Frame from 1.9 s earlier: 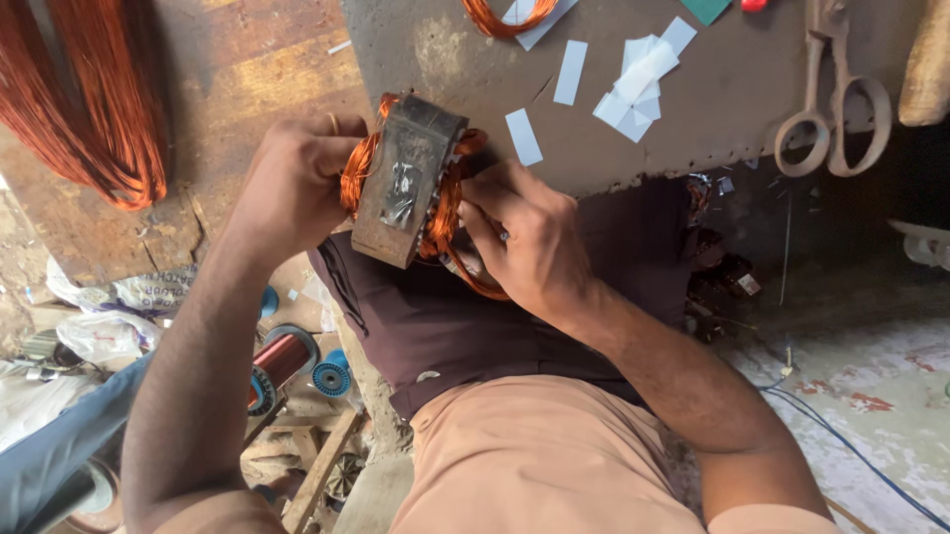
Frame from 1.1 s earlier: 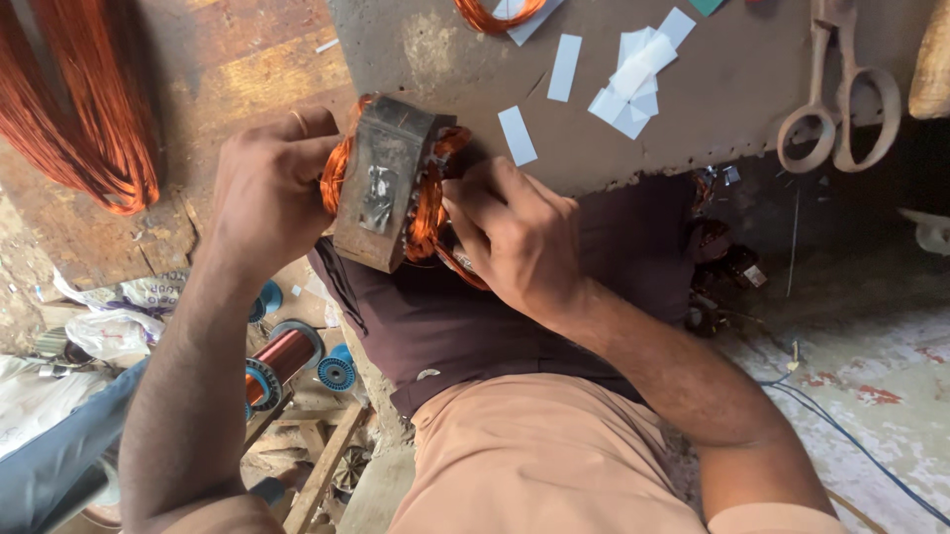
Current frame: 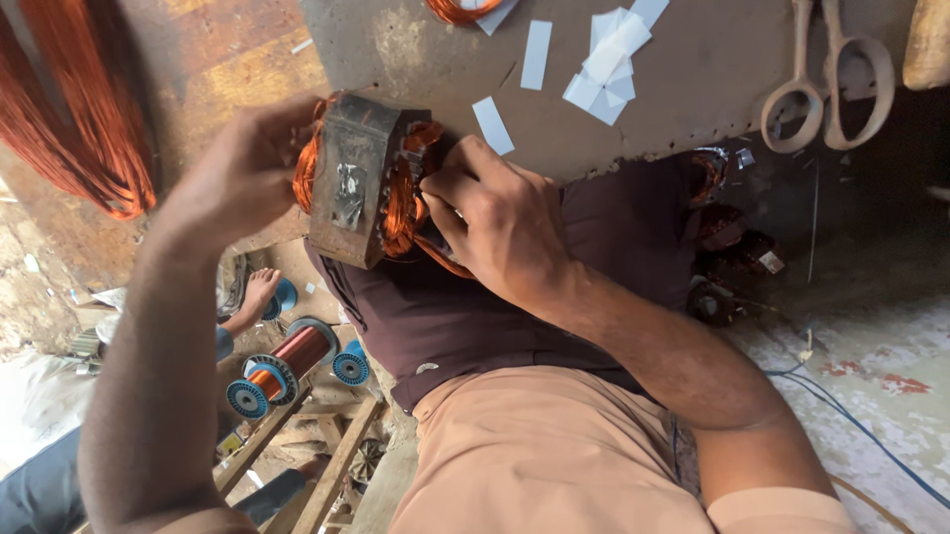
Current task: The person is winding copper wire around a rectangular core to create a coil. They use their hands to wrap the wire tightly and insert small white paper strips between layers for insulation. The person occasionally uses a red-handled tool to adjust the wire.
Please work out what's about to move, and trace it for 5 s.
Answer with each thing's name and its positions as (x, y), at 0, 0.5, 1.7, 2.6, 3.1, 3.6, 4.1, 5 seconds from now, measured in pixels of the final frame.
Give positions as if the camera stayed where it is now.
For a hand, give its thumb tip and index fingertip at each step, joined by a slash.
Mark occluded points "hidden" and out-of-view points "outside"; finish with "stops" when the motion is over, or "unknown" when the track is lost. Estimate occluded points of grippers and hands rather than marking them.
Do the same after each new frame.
metal stator core with copper windings: (358, 179) (351, 178) (367, 164) (324, 194) (333, 188) (355, 185) (363, 168) (387, 174)
left hand: (320, 177)/(353, 117) (359, 162)/(369, 107) (368, 158)/(371, 108) (353, 166)/(320, 74) (365, 172)/(353, 99) (386, 147)/(367, 91) (378, 141)/(367, 69) (393, 150)/(385, 86)
right hand: (428, 195)/(431, 186) (433, 196)/(434, 187) (513, 230)/(515, 212) (373, 292)/(326, 281) (514, 219)/(503, 191) (562, 189)/(540, 180) (551, 260)/(521, 222) (485, 226)/(463, 208)

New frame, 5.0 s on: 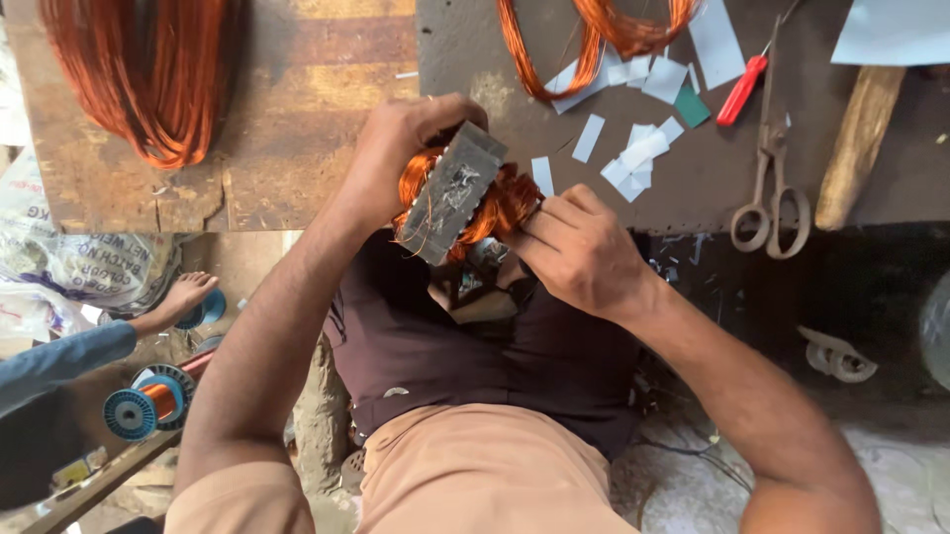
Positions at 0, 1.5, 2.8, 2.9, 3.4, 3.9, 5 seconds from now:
metal stator core with copper windings: (453, 193) (437, 197) (435, 199) (437, 200) (438, 202) (432, 202) (427, 197)
left hand: (460, 177)/(474, 127) (392, 197)/(373, 151) (446, 212)/(467, 178) (456, 211)/(469, 183) (446, 194)/(452, 182) (441, 200)/(443, 194) (426, 188)/(436, 171)
right hand: (521, 251)/(508, 233) (506, 237)/(506, 224) (493, 230)/(482, 208) (492, 230)/(488, 213) (496, 219)/(494, 204) (494, 217)/(501, 213) (477, 207)/(483, 198)

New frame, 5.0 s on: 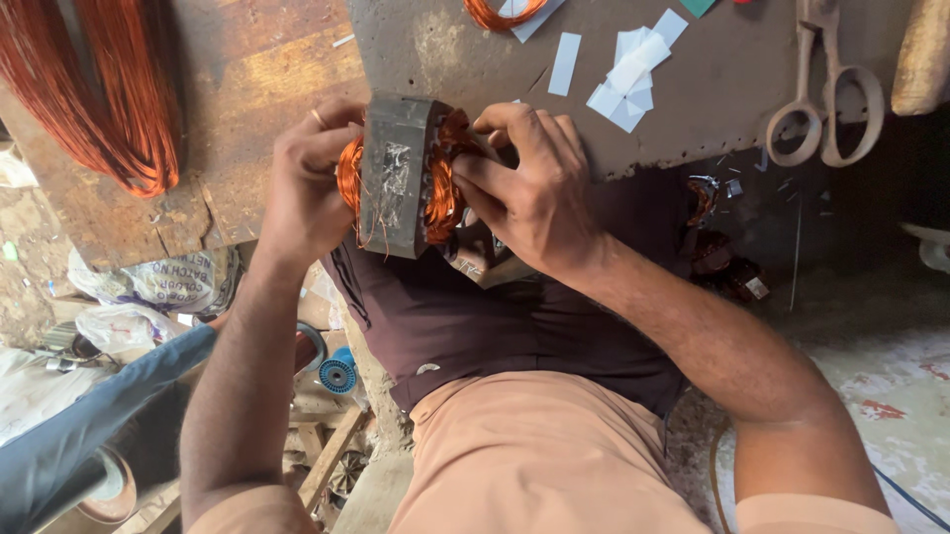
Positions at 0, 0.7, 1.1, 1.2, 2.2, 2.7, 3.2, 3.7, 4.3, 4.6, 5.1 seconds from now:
small white paper strip: hidden hidden hidden hidden hidden hidden hidden hidden hidden (605, 108) (570, 161)
left hand: (397, 163)/(403, 141) (399, 167)/(397, 141) (391, 161)/(382, 139) (386, 161)/(383, 140) (396, 158)/(384, 146) (417, 152)/(412, 86) (405, 147)/(416, 90) (415, 164)/(427, 83) (422, 152)/(436, 87) (417, 165)/(419, 91) (380, 275)/(379, 279)
right hand: (455, 177)/(460, 166) (460, 171)/(465, 162) (455, 171)/(462, 163) (455, 171)/(462, 163) (461, 168)/(454, 140) (463, 172)/(478, 169) (473, 175)/(469, 178) (486, 185)/(489, 187) (485, 190)/(479, 188) (596, 152)/(597, 124) (579, 192)/(593, 184)

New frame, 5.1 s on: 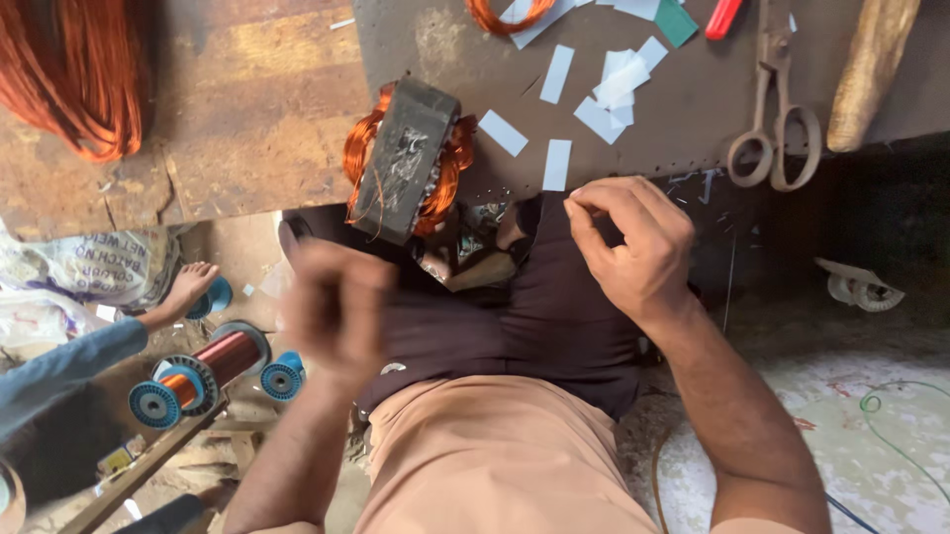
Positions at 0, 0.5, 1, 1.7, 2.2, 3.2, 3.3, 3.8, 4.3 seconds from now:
small white paper strip: (557, 165) (557, 165) (555, 173) (537, 279) (504, 339) hidden hidden hidden hidden
left hand: (367, 257)/(366, 261) (509, 274)/(502, 263) (524, 267)/(516, 252) (510, 284)/(519, 261) (484, 343)/(474, 326) (357, 149)/(341, 117) (385, 155)/(364, 96) (393, 147)/(393, 122) (403, 141)/(408, 103)
right hand: (562, 197)/(576, 190) (555, 208)/(565, 178) (544, 208)/(555, 172) (534, 290)/(544, 265) (516, 341)/(519, 322) (465, 184)/(467, 179) (471, 189)/(465, 176) (463, 176)/(464, 169) (471, 185)/(473, 165)

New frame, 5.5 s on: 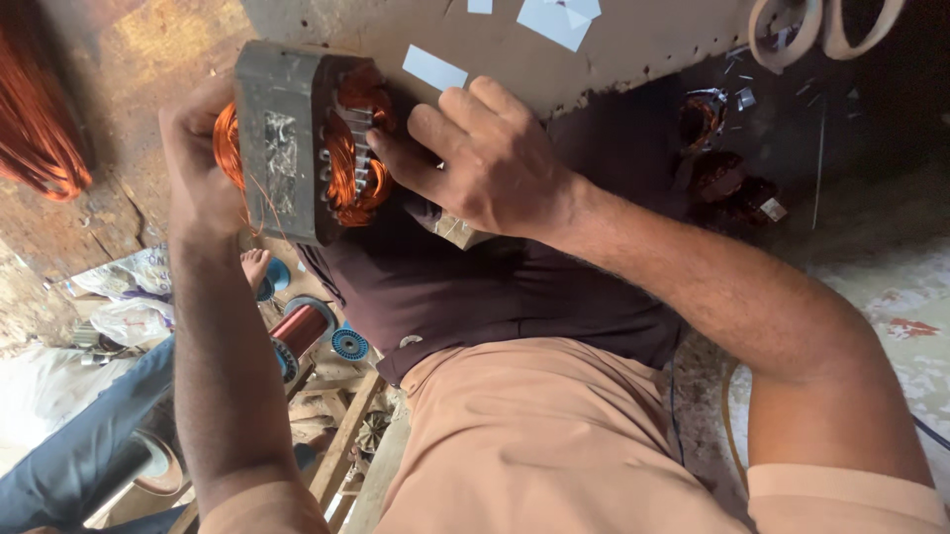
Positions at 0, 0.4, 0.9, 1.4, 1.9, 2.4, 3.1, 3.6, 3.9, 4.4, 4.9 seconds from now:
metal stator core with copper windings: (289, 142) (302, 143) (315, 144) (316, 153) (314, 149) (321, 142) (323, 145) (321, 151) (323, 156) (322, 156) (332, 154)
left hand: (290, 127)/(286, 112) (316, 134)/(271, 33) (342, 147)/(323, 41) (273, 116)/(235, 86) (291, 117)/(286, 83) (297, 112)/(291, 76) (295, 108)/(287, 75) (293, 105)/(280, 33) (285, 103)/(289, 51) (311, 100)/(297, 60) (288, 116)/(270, 31)
right hand: (403, 151)/(370, 135) (425, 162)/(426, 155) (402, 145)/(404, 138) (354, 108)/(377, 76) (380, 114)/(380, 90) (385, 117)/(364, 101) (407, 137)/(399, 133) (374, 99)/(374, 38) (375, 101)/(352, 34) (393, 104)/(411, 32) (424, 193)/(439, 190)

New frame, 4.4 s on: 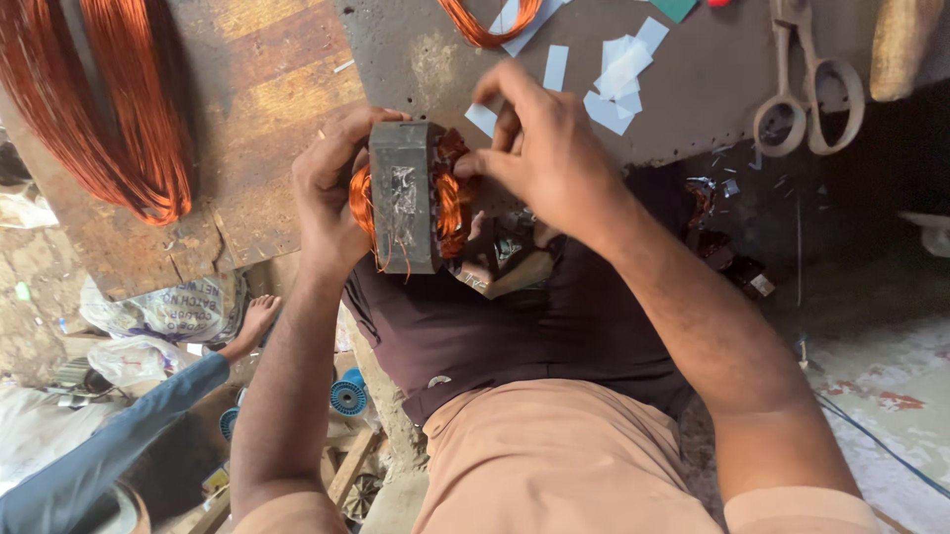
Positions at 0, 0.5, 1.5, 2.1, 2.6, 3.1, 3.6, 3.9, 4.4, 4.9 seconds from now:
metal stator core with copper windings: (404, 197) (415, 196) (422, 168) (433, 174) (432, 183) (433, 172) stops
left hand: (399, 152)/(395, 121) (375, 163)/(385, 99) (404, 162)/(427, 18) (405, 145)/(427, 153) (421, 144)/(423, 176) (423, 155)/(425, 174) (427, 166)/(428, 177) (425, 165)/(422, 179) (427, 160)/(432, 168) (430, 152)/(442, 127)
right hand: (462, 162)/(483, 108) (495, 234)/(506, 233) (483, 143)/(434, 61) (482, 190)/(497, 162) (475, 208)/(491, 201) (498, 206)/(496, 180) (514, 214)/(497, 189) (519, 207)/(497, 180) (512, 211)/(493, 187) (482, 189)/(474, 152)

